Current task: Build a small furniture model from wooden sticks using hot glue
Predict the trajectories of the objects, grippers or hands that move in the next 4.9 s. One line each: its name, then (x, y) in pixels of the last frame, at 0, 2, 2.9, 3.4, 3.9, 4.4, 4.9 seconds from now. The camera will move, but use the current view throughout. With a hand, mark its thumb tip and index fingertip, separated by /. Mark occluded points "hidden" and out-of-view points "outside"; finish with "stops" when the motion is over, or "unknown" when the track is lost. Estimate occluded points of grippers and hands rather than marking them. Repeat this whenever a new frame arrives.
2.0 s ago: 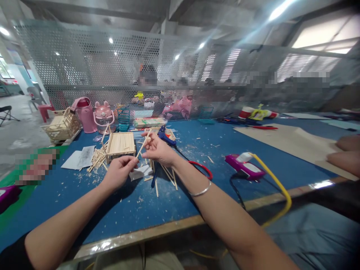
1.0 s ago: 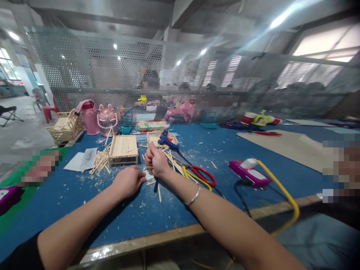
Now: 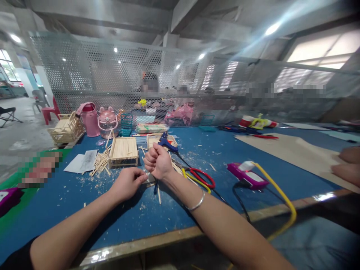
thin wooden stick: (152, 161) hidden (134, 152) (123, 147) (124, 153) stops
left hand: (147, 175)/(146, 181) (144, 179)/(142, 182) (121, 154)/(121, 159) (108, 155)/(108, 150) (113, 155)/(114, 153) (113, 152)/(112, 156) (113, 152)/(111, 158)

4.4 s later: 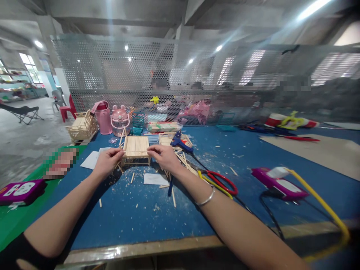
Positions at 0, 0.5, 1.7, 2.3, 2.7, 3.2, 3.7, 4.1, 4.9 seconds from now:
thin wooden stick: (136, 151) (137, 151) (138, 150) (137, 150) (138, 150) (159, 154) (174, 163) (160, 161) (158, 159)
left hand: (126, 152)/(125, 155) (126, 151)/(124, 157) (126, 152)/(124, 157) (125, 153)/(125, 154) (124, 152)/(120, 149) (157, 164)/(156, 170) (155, 178)/(157, 180) (155, 181)/(152, 185) (154, 181)/(154, 185)
right hand: (148, 152)/(146, 152) (151, 153)/(150, 152) (152, 153)/(149, 150) (152, 151)/(149, 151) (154, 147)/(152, 147) (162, 146)/(160, 146) (173, 141)/(181, 157) (159, 147)/(165, 163) (160, 146)/(165, 166)

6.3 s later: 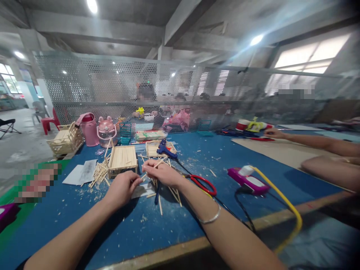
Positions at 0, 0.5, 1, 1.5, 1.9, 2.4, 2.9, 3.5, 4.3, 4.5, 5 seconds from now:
thin wooden stick: (154, 167) (147, 173) (145, 175) (144, 176) (143, 175) (142, 175) (143, 174) (145, 177) (146, 174) (146, 176) (151, 173)
left hand: (142, 179)/(142, 185) (144, 187)/(146, 190) (141, 192)/(139, 198) (142, 192)/(141, 196) (142, 192)/(139, 198) (142, 192)/(139, 198) (142, 192)/(138, 199) (142, 192)/(138, 198) (141, 192)/(138, 197) (141, 193)/(138, 198) (142, 192)/(140, 195)
right hand: (140, 167)/(143, 172) (145, 165)/(149, 180) (149, 176)/(145, 181) (146, 176)/(149, 181) (146, 176)/(148, 181) (145, 176)/(147, 181) (146, 176)/(147, 181) (140, 185)/(142, 184) (144, 181)/(147, 188) (143, 182)/(146, 188) (147, 176)/(150, 178)

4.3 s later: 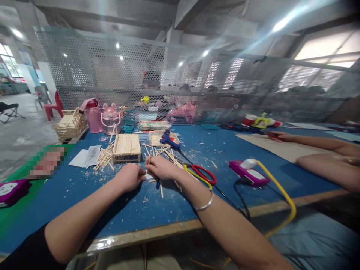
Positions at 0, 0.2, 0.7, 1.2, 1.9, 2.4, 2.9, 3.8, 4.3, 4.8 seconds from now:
left hand: (144, 178)/(141, 182) (144, 178)/(140, 182) (144, 177)/(142, 180) (144, 178)/(140, 182) (144, 178)/(140, 183) (144, 177)/(140, 181) (147, 171)/(145, 175) (144, 176)/(143, 179) stops
right hand: (147, 167)/(150, 174) (146, 168)/(149, 173) (150, 163)/(153, 165) (147, 169)/(151, 174) (147, 168)/(149, 172) (145, 164)/(149, 166) (144, 160)/(148, 164) (148, 166)/(148, 173) (148, 166)/(149, 174) (149, 167)/(151, 176)

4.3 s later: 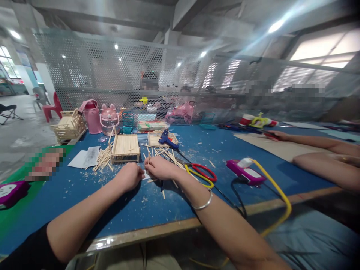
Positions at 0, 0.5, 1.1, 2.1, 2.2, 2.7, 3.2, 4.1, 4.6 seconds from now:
thin wooden stick: (148, 160) (150, 161) (148, 160) (152, 156) (154, 155) (152, 157) (146, 160) (151, 150) (149, 158)
left hand: (143, 176)/(142, 179) (143, 176)/(142, 178) (143, 175)/(142, 178) (148, 172)/(147, 174) (150, 172)/(149, 177) (143, 172)/(144, 172) (144, 176)/(141, 180) stops
right hand: (147, 167)/(148, 174) (148, 167)/(150, 176) (147, 167)/(150, 176) (146, 158)/(148, 161) (147, 158)/(149, 160) (145, 161)/(149, 167) (143, 164)/(145, 169) (146, 154)/(148, 159) (144, 163)/(148, 170)

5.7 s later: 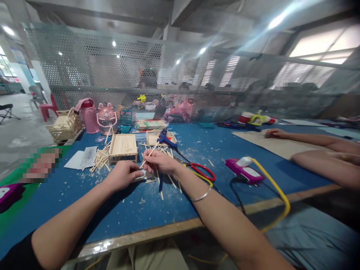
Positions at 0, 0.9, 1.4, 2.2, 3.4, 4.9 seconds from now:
thin wooden stick: (149, 155) (141, 161) (143, 160) (139, 148) (122, 145) (127, 148)
left hand: (143, 173)/(139, 177) (142, 176)/(143, 177) (142, 176)/(140, 180) (130, 151)/(125, 161) (112, 153)/(112, 149) (114, 148)/(114, 151)
right hand: (142, 157)/(145, 159) (139, 166)/(142, 170) (141, 164)/(144, 169) (148, 147)/(149, 147) (135, 145)/(132, 145) (140, 152)/(137, 146)

